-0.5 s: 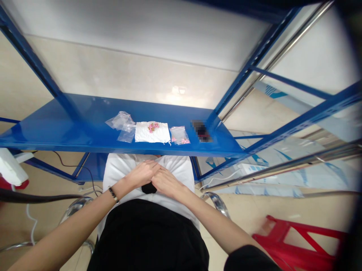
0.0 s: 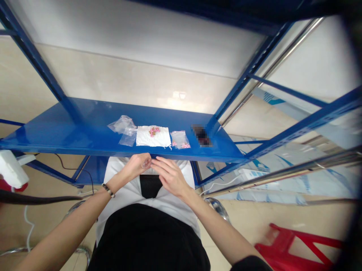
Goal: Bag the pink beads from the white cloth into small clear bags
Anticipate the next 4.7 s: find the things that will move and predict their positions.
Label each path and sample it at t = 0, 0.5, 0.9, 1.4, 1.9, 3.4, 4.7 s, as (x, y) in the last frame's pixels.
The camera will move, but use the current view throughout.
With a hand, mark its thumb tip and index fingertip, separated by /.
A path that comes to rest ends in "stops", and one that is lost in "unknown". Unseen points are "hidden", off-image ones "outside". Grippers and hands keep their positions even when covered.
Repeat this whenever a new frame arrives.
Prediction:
small clear zip bag: (147, 163) (147, 163) (143, 160) (142, 159) stops
left hand: (152, 164)/(151, 165) (159, 165)/(153, 166) (156, 160)/(149, 162) stops
right hand: (163, 172)/(152, 168) (170, 153)/(162, 151) (161, 132)/(159, 132) (153, 136)/(153, 136) (142, 146)/(142, 147) (149, 140)/(148, 141) (150, 143)/(149, 145)

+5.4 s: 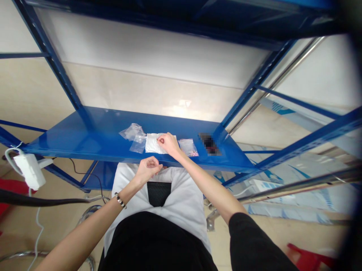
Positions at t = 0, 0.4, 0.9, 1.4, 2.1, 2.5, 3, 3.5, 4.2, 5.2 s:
small clear zip bag: (152, 165) (152, 166) (154, 173) (153, 174) (153, 175) (154, 173) (152, 174) (157, 178) (161, 178) (155, 175)
left hand: (164, 165)/(158, 168) (164, 166)/(157, 169) (161, 163)/(156, 166) (161, 163)/(157, 166) (160, 162)/(154, 166) (158, 160)/(152, 165) (158, 161)/(153, 165) (166, 169)/(161, 172) (171, 182)/(169, 180) (167, 172)/(161, 172)
right hand: (159, 141)/(159, 144) (154, 157)/(153, 158) (168, 141)/(165, 142) (167, 138)/(164, 138) (170, 138)/(168, 138) (169, 139)/(169, 138) (170, 138)/(168, 139) (169, 164)/(166, 163) (168, 174)/(165, 172) (165, 139)/(164, 140)

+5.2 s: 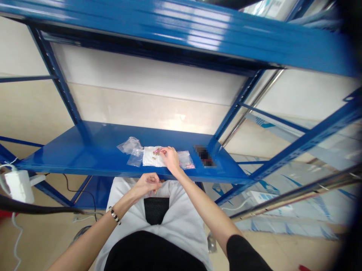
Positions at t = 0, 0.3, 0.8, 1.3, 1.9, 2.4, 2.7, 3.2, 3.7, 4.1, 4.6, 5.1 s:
small clear zip bag: (152, 187) (152, 188) (153, 188) (155, 189) (164, 195) (163, 187) (161, 187) (163, 188) (162, 192) (161, 191) (162, 190) (161, 187)
left hand: (164, 184)/(158, 185) (164, 184)/(158, 185) (164, 185)/(158, 185) (164, 188)/(161, 187) (170, 204)/(174, 193) (164, 181)/(164, 182) (161, 177)/(161, 180) (163, 180)/(163, 181) (165, 183)/(164, 186) (164, 180)/(163, 185) (165, 182)/(164, 186) (162, 178)/(160, 182)
right hand: (162, 152)/(160, 152) (152, 159)/(154, 158) (153, 158)/(153, 160) (156, 177)/(156, 179) (171, 182)/(167, 181) (172, 178)/(175, 170) (168, 179)/(167, 182) (169, 179)/(168, 186) (167, 182)/(165, 191) (167, 181)/(166, 188) (166, 183)/(166, 189) (169, 179)/(169, 185)

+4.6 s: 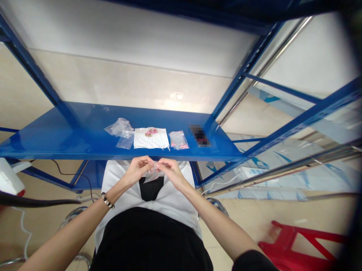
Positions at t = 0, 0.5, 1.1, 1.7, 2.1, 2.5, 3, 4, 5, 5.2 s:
small clear zip bag: (153, 171) (152, 169) (153, 169) (176, 148) (178, 139) stops
small clear zip bag: (125, 141) (125, 141) (125, 141) (125, 141) (125, 141) (125, 141) (118, 140) (150, 168) (151, 172) (150, 173)
left hand: (155, 164)/(155, 168) (152, 159)/(151, 164) (154, 161)/(155, 164) (144, 152)/(146, 159) (150, 157)/(151, 164) (150, 155)/(150, 163) (148, 154)/(150, 163) (155, 165)/(158, 163) (154, 173)/(155, 167) (151, 174)/(153, 172)
right hand: (156, 164)/(156, 170) (160, 160)/(160, 167) (160, 162)/(160, 170) (187, 140)/(183, 145) (183, 126)/(184, 124) (148, 133)/(145, 129) (127, 131)/(128, 133) (157, 164)/(147, 162) (155, 171)/(144, 171) (154, 173)/(144, 174)

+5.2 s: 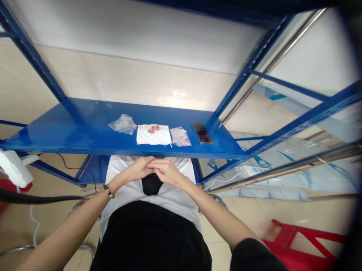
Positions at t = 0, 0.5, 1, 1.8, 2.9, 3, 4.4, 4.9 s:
small clear zip bag: (153, 169) (147, 161) (146, 161) (141, 154) (143, 157) stops
left hand: (154, 169)/(156, 168) (152, 172)/(155, 171) (153, 174)/(156, 174) (150, 153)/(146, 155) (155, 156)/(149, 160) stops
right hand: (157, 168)/(147, 169) (154, 178)/(151, 180) unknown

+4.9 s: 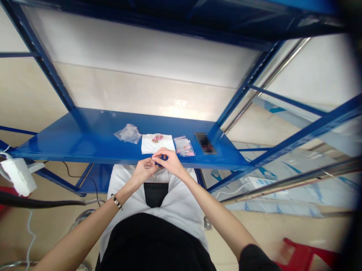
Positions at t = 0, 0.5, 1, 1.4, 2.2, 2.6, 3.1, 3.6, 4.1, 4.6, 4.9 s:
small clear zip bag: (149, 166) (149, 166) (149, 166) (149, 165) (149, 166) (149, 166) (149, 166) (149, 165) (149, 173) stops
right hand: (154, 157)/(153, 158) (165, 136)/(163, 137) (164, 136)/(163, 137) (152, 153)/(151, 153) (160, 137)/(160, 137) (159, 138)/(159, 140) (153, 158)/(152, 158) (163, 136)/(161, 137) (163, 137)/(162, 138) (163, 135)/(162, 137) (159, 146)/(158, 146)

